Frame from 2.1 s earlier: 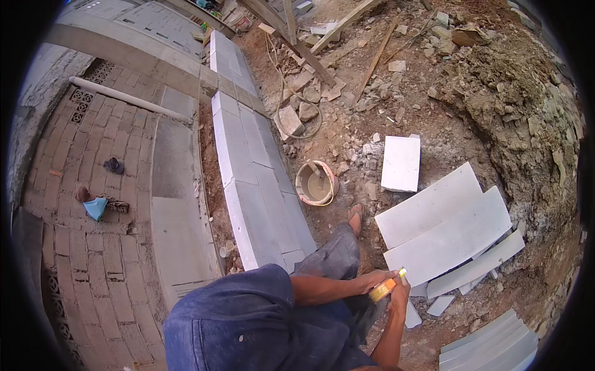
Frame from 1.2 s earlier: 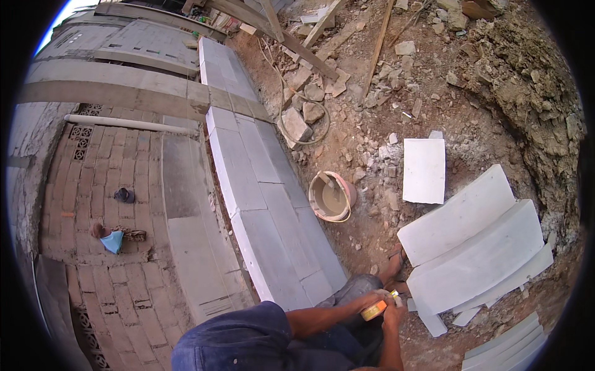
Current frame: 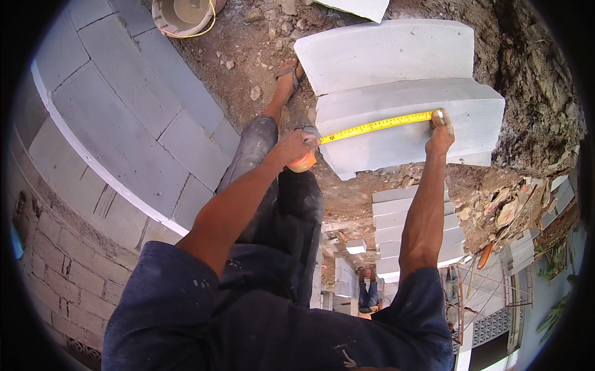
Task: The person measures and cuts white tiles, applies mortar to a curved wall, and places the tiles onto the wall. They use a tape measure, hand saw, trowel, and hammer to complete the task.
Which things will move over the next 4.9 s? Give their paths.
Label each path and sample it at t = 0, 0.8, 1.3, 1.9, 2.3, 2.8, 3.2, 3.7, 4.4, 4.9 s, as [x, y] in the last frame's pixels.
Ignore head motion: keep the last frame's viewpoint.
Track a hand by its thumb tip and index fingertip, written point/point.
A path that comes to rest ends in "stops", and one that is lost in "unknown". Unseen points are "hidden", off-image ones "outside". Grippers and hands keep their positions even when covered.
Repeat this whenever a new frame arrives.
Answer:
orange and yellow tape measure: [302, 161] [301, 140] [299, 143] [299, 142] [300, 148] [300, 146] [298, 134] [306, 146] [320, 191] [326, 251]
left hand: [317, 144]/[314, 143] [320, 123]/[320, 120] [320, 125]/[319, 123] [321, 125]/[320, 127] [320, 129]/[319, 129] [316, 121]/[318, 116] [310, 105]/[305, 102] [316, 119]/[311, 118] [333, 163]/[330, 161] [340, 190]/[334, 193]
right hand: [434, 113]/[440, 109] [433, 100]/[440, 96] [433, 108]/[438, 102] [434, 106]/[439, 100] [432, 112]/[438, 107] [433, 91]/[435, 93] [433, 88]/[435, 90] [435, 106]/[438, 106] [426, 143]/[426, 144] [365, 189]/[366, 181]

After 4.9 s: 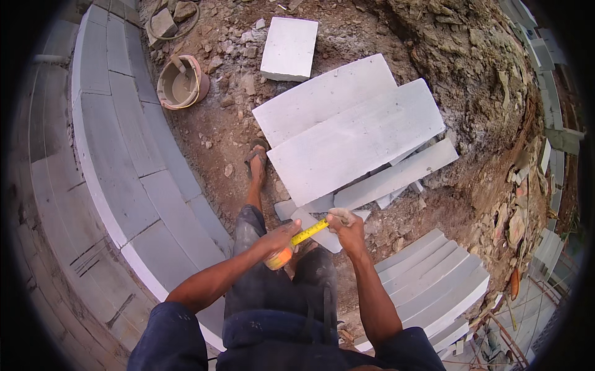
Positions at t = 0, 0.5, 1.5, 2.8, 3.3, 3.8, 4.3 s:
orange and yellow tape measure: [279, 259] [274, 88] [289, 54] stops
left hand: [300, 220]/[300, 237] [245, 78]/[255, 89] [290, 219]/[280, 211] [373, 328]/[373, 319] [432, 358]/[432, 354] [427, 362]/[434, 358] [421, 363]/[429, 357]
right hand: [328, 216]/[330, 213] [276, 89]/[284, 97] [337, 326]/[333, 323] outside outside [413, 358]/[412, 357] [434, 329]/[432, 329]

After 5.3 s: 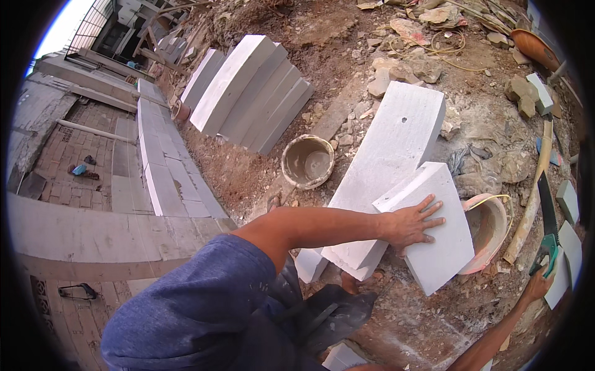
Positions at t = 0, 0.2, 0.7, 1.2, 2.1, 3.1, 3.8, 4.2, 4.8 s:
hand saw with green handle: [549, 221] [573, 230] [225, 116] [156, 141] [167, 93] [201, 74] stops
left hand: [401, 258]/[434, 242] [400, 288]/[434, 269] [184, 142]/[212, 137] [166, 138]/[170, 142] [177, 104]/[180, 107] [196, 108]/[198, 96] [199, 94]/[195, 95] stops

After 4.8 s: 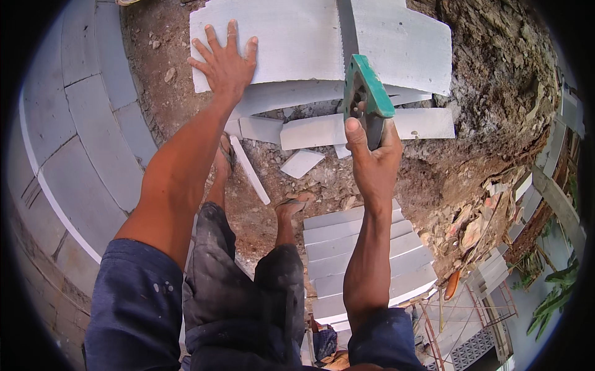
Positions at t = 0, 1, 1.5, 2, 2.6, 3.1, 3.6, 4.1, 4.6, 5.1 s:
hand saw with green handle: [351, 46] [349, 49] [343, 101] [337, 106] [351, 42] [347, 59] [341, 70] [334, 78] [335, 106] [350, 89]
left hand: [256, 42]/[234, 22] [258, 44]/[237, 22] [250, 50]/[228, 29] [250, 42]/[226, 22] [255, 41]/[232, 21] [255, 43]/[232, 21] [252, 46]/[232, 26] [310, 21]/outside [308, 19]/outside [318, 25]/[307, 2]
right hand: [350, 122]/[360, 116] [361, 133]/[353, 124] [343, 205]/[342, 192] [335, 195]/[336, 182] [343, 136]/[340, 126] [341, 124]/[339, 116] [329, 173]/[329, 160] [335, 172]/[329, 165] [342, 216]/[333, 203] [369, 183]/[356, 171]

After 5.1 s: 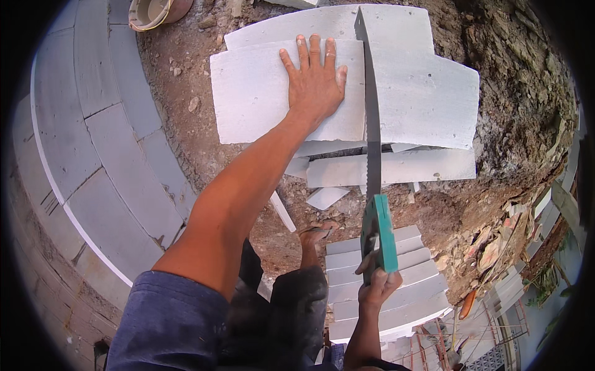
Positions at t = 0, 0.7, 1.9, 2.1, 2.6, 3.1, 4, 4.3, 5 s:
hand saw with green handle: [374, 148] [359, 177] [358, 162] [371, 108] [360, 118] [353, 175] [359, 161] [363, 125] [352, 171]
left hand: [340, 70]/[327, 43] [332, 62]/[316, 36] [329, 54]/[314, 29] [340, 63]/[327, 37] [333, 66]/[321, 38] [327, 50]/[313, 24] [333, 54]/[321, 27] [331, 57]/[318, 30] [333, 63]/[321, 35]
right hand: [385, 246]/[375, 227] [360, 275]/[358, 252] [362, 250]/[359, 230] [374, 203]/[362, 198] [368, 216]/[358, 210] [356, 262]/[354, 247] [355, 240]/[351, 228] [352, 197]/[356, 178] [353, 238]/[347, 226]

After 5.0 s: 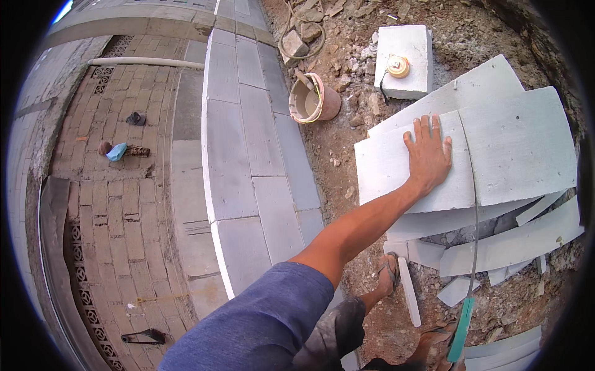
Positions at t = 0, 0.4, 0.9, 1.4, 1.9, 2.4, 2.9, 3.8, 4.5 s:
hand saw with green handle: [476, 243] [476, 246] [480, 198] [466, 182] [464, 233] [477, 228] [470, 184] [465, 230] [480, 258]
large white block: [465, 158] [465, 158] [465, 158] [465, 158] [465, 158] [465, 158] [465, 158] [465, 158] [462, 173]
left hand: [447, 136]/[432, 113] [443, 137]/[429, 115] [447, 135]/[433, 111] [440, 139]/[426, 115] [435, 133]/[420, 111] [443, 131]/[427, 107] [440, 133]/[421, 112] [433, 151]/[417, 128] [426, 153]/[413, 130]
right hand: [465, 317]/[464, 306] [470, 309]/[470, 302] [472, 291]/[472, 279] [466, 274]/[467, 263] [462, 307]/[470, 295] [477, 285]/[475, 274] [472, 259]/[474, 247] [459, 313]/[463, 302] outside/[454, 357]

